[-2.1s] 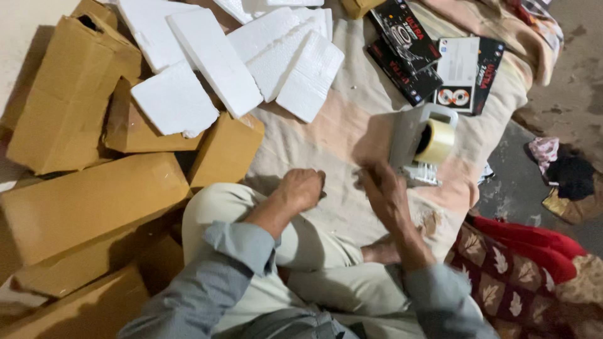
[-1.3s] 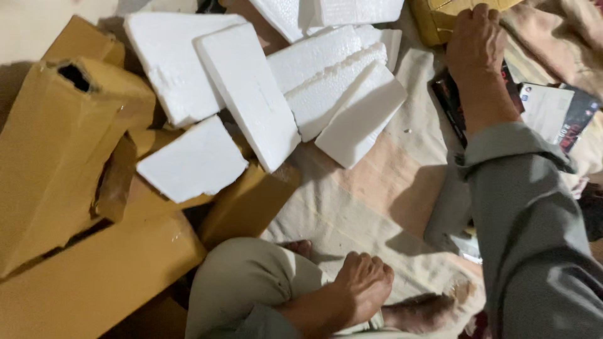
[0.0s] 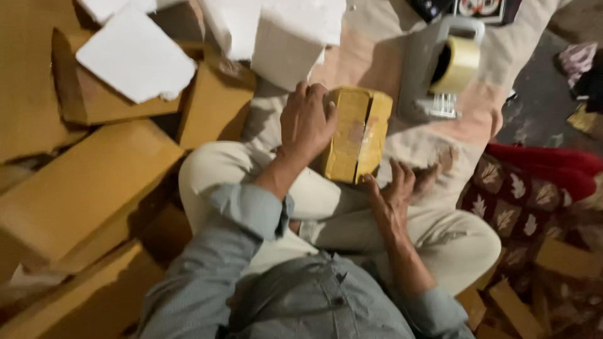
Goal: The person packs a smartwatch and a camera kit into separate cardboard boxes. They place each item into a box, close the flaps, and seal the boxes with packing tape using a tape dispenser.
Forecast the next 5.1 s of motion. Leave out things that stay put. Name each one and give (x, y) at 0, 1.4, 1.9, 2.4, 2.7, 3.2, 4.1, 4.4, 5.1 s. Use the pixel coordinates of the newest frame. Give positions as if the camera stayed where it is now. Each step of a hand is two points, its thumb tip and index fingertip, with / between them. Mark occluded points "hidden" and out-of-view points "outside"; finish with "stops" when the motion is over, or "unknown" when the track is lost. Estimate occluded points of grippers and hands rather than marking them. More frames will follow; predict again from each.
small brown cardboard box: (356, 135) (345, 127) (340, 128) (343, 131) (340, 133) (348, 125) (349, 128) (338, 101) (295, 81)
black ULTRA smartwatch box lid: outside outside outside outside outside outside (506, 62) (465, 224) (394, 251)
white tray with smartwatch and orange strap: hidden hidden hidden hidden hidden hidden (504, 62) (464, 222) (402, 272)
left hand: (332, 103)/(324, 95) (332, 141)/(328, 100) (320, 127)/(324, 117) (322, 163)/(332, 146) (333, 156)/(359, 103) (343, 164)/(366, 99) (331, 102)/(328, 75) (306, 92)/(295, 50) (341, 171)/(337, 154)
right hand: (366, 176)/(396, 155) (369, 172)/(381, 149) (369, 175)/(389, 149) (342, 182)/(362, 159) (337, 185)/(360, 157) (416, 76)/(429, 60) (506, 121)/(491, 91) (490, 251)/(443, 192) (430, 282)/(365, 227)

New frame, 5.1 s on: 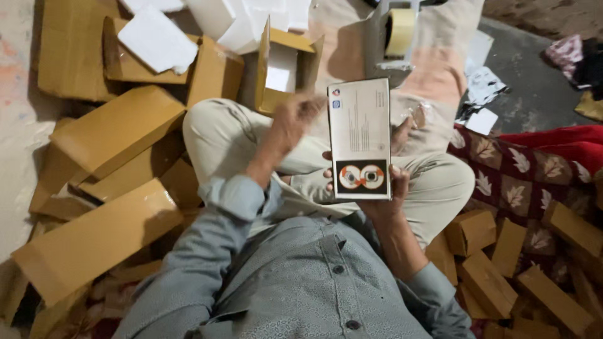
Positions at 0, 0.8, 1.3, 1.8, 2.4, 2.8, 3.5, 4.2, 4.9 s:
black ULTRA smartwatch box lid: (360, 139) (324, 160) (322, 166) (311, 152) (298, 153) (304, 152) (305, 163) stops
white tray with smartwatch and orange strap: (360, 139) (326, 162) (334, 164) (354, 136) (354, 152) (349, 149) (387, 116) (371, 137) (368, 130)
left hand: (323, 108)/(322, 103) (304, 156)/(298, 170) (332, 169)/(314, 157) (316, 154)/(319, 131) (297, 143)/(316, 144) (312, 191)/(326, 135) (346, 159)/(344, 152) (323, 134)/(330, 131) (314, 135)/(326, 131)
right hand: (400, 167)/(346, 144) (347, 162)/(342, 156) (332, 175)/(324, 147) (368, 152)/(341, 140) (344, 196)/(330, 201) (359, 141)/(366, 145) (405, 134)/(402, 129) (392, 128)/(405, 122) (307, 187)/(323, 133)

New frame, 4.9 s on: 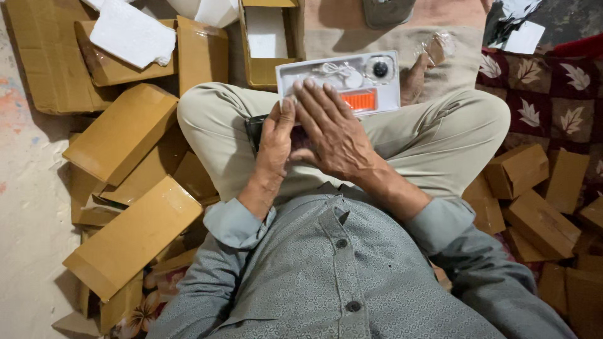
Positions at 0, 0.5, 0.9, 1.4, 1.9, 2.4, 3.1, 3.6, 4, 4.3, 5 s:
black ULTRA smartwatch box lid: (269, 134) (269, 134) (269, 134) (269, 134) (269, 134) (269, 134) (269, 134) (269, 134) (269, 134) (269, 134) (274, 13)
white tray with smartwatch and orange strap: (338, 85) (339, 79) (356, 107) (337, 125) (378, 6) (376, 6) (380, 1) (377, 6) (368, 8) (370, 3) outside
left hand: (286, 104)/(304, 96) (292, 103)/(312, 98) (327, 129)/(333, 117) (341, 111)/(324, 107) (257, 104)/(247, 94) (259, 100)/(247, 90) (254, 100)/(247, 100) (251, 100)/(245, 100) (251, 97)/(244, 97) (263, 107)/(249, 101) (239, 50)/(278, 40)
right hand: (294, 160)/(299, 99) (382, 116)/(424, 82) (375, 103)/(414, 64) (357, 132)/(352, 119) (386, 41)/(387, 26) (372, 40)/(374, 30) (379, 35)/(379, 30) (378, 39)/(380, 32) (373, 41)/(373, 33) (372, 38)/(372, 32) (379, 32)/(379, 27)

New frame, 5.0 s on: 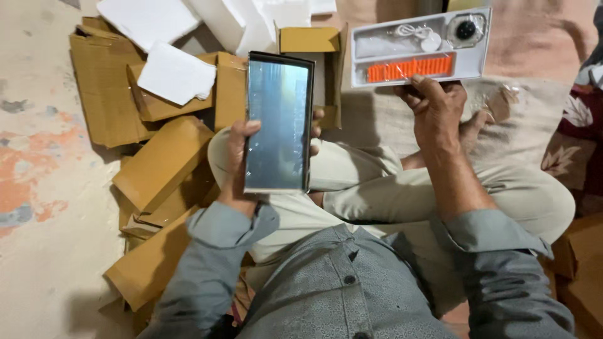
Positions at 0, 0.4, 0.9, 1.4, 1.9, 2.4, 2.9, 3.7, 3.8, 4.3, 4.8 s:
black ULTRA smartwatch box lid: (279, 123) (305, 81) (268, 121) (282, 148) (307, 151) (286, 165) (277, 163) (278, 167) (279, 167) (399, 25) (397, 55)
white tray with smartwatch and orange strap: (420, 49) (422, 57) (428, 56) (425, 61) (426, 62) (441, 42) (433, 37) (427, 40) (427, 37) (403, 72) (387, 85)
left hand: (256, 123)/(302, 100) (312, 112)/(298, 52) (291, 150)/(296, 97) (297, 164)/(287, 125) (351, 201)/(361, 188) (282, 200)/(299, 144) (276, 190)/(279, 148) (276, 189)/(276, 150) (277, 191)/(276, 151) (372, 79)/outside (349, 105)/(394, 33)
right hand: (421, 78)/(422, 70) (426, 83)/(424, 77) (431, 82)/(432, 76) (426, 83)/(426, 79) (431, 84)/(431, 77) (440, 75)/(438, 68) (435, 69)/(430, 64) (432, 68)/(425, 64) (431, 69)/(424, 64) (411, 89)/(406, 71) (401, 106)/(387, 80)

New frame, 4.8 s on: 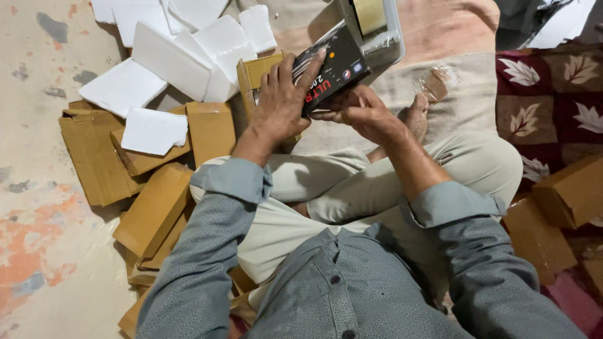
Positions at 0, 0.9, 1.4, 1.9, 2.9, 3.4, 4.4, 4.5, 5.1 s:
small brown cardboard box: (264, 89) (263, 111) (324, 87) (317, 90) (302, 102) (311, 86) (315, 92) (316, 90) (316, 79)
black ULTRA smartwatch box lid: (316, 73) (373, 58) (316, 143) (327, 114) (275, 108) (275, 108) (275, 108) (275, 108) hidden
left hand: (305, 123)/(318, 57) (294, 136)/(273, 102) (339, 128)/(339, 113) (344, 137)/(348, 131) (323, 144)/(321, 128) (315, 123)/(287, 96) (318, 93)/(293, 64) (330, 98)/(305, 71) (375, 108)/(347, 67)
right hand: (337, 113)/(321, 95) (400, 58)/(389, 50) (355, 114)/(343, 122) (354, 91)/(358, 100) (340, 138)/(348, 116) (350, 115)/(363, 79) (350, 126)/(340, 99) (350, 125)/(340, 99) (394, 71)/(399, 56)

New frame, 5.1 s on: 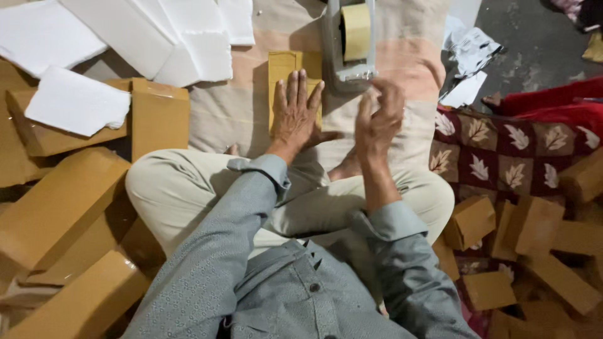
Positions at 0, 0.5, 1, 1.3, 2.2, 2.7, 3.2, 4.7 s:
small brown cardboard box: (295, 91) (302, 105) (299, 101) (298, 100) (302, 112) (309, 103) (311, 105) (290, 135)
strip of clear packing tape: hidden (363, 77) (360, 99) (365, 110) (301, 115) (304, 108) (310, 110) hidden
left hand: (338, 131)/(317, 85) (348, 98)/(334, 80) (349, 97)/(328, 98) (345, 103)/(328, 101) (295, 163)/(293, 133) (296, 134)/(298, 121) (319, 92)/(306, 59) (240, 115)/(249, 131)
right hand: (365, 103)/(372, 90) (361, 70)/(370, 78) (365, 107)/(367, 116) (358, 119)/(374, 120) (305, 111)/(332, 99) (309, 109)/(320, 120) (310, 128)/(332, 138) (265, 125)/(280, 93)

